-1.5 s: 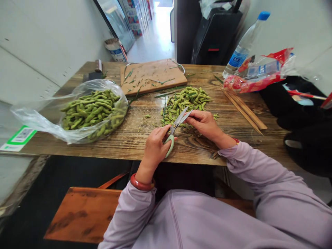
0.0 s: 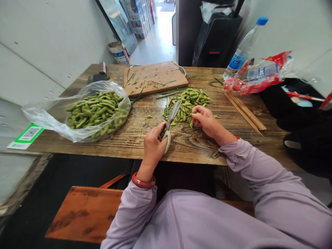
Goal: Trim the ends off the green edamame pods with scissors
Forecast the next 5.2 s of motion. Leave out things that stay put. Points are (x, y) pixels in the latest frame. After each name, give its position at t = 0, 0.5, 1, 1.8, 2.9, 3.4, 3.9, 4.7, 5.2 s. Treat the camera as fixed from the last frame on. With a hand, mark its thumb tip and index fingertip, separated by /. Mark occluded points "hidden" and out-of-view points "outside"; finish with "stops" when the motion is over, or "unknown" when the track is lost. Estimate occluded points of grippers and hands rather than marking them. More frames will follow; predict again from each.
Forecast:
scissors with pale green handles: (168, 126) (173, 128) (174, 128) (174, 130) (170, 127) (174, 128) stops
left hand: (171, 133)/(167, 123) (176, 137)/(172, 124) (177, 138)/(173, 124) (175, 137)/(174, 128) (173, 133)/(169, 123) (177, 138)/(173, 123) (177, 139)/(174, 123) (177, 137)/(174, 124) (176, 136)/(174, 126)
right hand: (190, 116)/(193, 114) (193, 112)/(194, 111) (186, 118)/(186, 117) (187, 119)/(185, 119) (186, 118)/(188, 116) (191, 113)/(189, 112) (185, 119)/(182, 120) (183, 120)/(180, 122) (182, 120)/(181, 122)

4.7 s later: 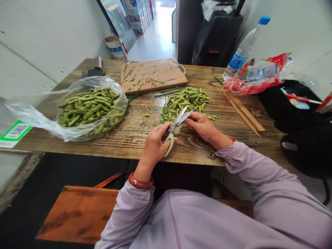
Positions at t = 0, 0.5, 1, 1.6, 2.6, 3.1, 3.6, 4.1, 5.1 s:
scissors with pale green handles: (172, 129) (172, 129) (165, 125) (166, 126) (173, 128) (173, 129) (173, 130) (169, 127) (171, 127)
small handful of green edamame pods: (185, 121) (184, 121) (195, 114) (190, 124) (189, 118) (188, 119) (188, 119) (188, 119) (187, 117)
left hand: (175, 137)/(172, 124) (174, 136)/(172, 126) (169, 132)/(164, 120) (170, 134)/(165, 121) (176, 138)/(172, 123) (176, 138)/(173, 124) (172, 137)/(173, 127) (172, 134)/(169, 124) (173, 136)/(170, 124)
right hand: (181, 120)/(179, 122) (181, 119)/(179, 121) (195, 111)/(193, 108) (191, 124)/(190, 123) (188, 115)/(186, 115) (185, 118)/(182, 118) (184, 119)/(183, 122) (186, 116)/(184, 116) (186, 115)/(184, 113)

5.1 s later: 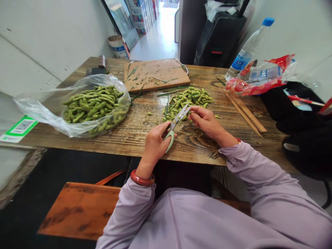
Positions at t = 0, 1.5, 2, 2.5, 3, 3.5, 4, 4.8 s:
small handful of green edamame pods: (190, 116) (190, 119) (198, 114) (192, 120) (191, 118) stops
right hand: (189, 114)/(186, 112) (187, 118)/(186, 124) (195, 106)/(195, 109) (193, 120)/(189, 119) (193, 119)/(191, 119) (191, 114)/(190, 114) (189, 116)/(189, 114) (186, 118)/(188, 117)

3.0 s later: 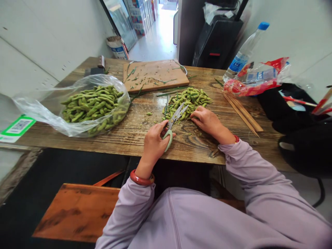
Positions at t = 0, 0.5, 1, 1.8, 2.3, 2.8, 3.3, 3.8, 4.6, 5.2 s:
small handful of green edamame pods: (190, 118) (191, 114) (190, 114) (190, 116) (190, 110) (191, 116) stops
left hand: (173, 133)/(170, 121) (173, 133)/(170, 122) (176, 136)/(173, 123) (174, 135)/(174, 127) (174, 133)/(171, 123) (175, 135)/(174, 126) stops
right hand: (192, 119)/(190, 119) (190, 113)/(189, 114) (188, 116)/(188, 114) (186, 117)/(187, 117) (192, 109)/(190, 111) (187, 111)/(192, 119) (187, 112)/(192, 117) (187, 112)/(191, 117) (186, 112)/(190, 117) (184, 113)/(189, 119)

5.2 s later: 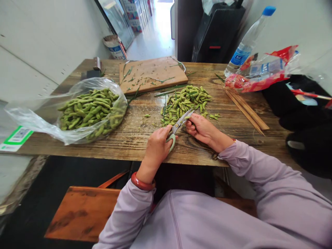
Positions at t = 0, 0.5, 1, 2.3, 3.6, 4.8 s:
left hand: (175, 137)/(174, 128) (174, 136)/(171, 125) (172, 136)/(170, 125) (174, 137)/(168, 123) (177, 139)/(172, 124) (174, 137)/(173, 127)
right hand: (182, 115)/(189, 120) (188, 111)/(191, 116) (185, 118)/(186, 116) (188, 112)/(186, 112) (185, 116)/(184, 118) (184, 120)/(184, 124)

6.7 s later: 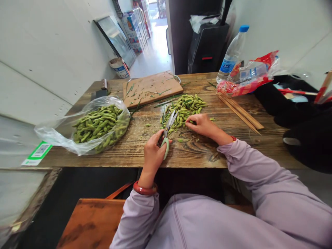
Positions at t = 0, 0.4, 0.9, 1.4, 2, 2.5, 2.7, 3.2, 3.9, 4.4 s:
small handful of green edamame pods: (190, 122) (191, 119) (191, 115) (203, 114) (202, 123) (194, 119) (193, 118) (191, 121) (196, 123) (195, 126)
right hand: (186, 125)/(185, 126) (187, 121)/(186, 118) (188, 112)/(190, 115) (197, 100)/(203, 110) (202, 129)/(200, 127) (187, 122)/(189, 122) (187, 120)/(190, 121) (185, 117)/(184, 120) (186, 118)/(191, 119) (185, 117)/(182, 122)

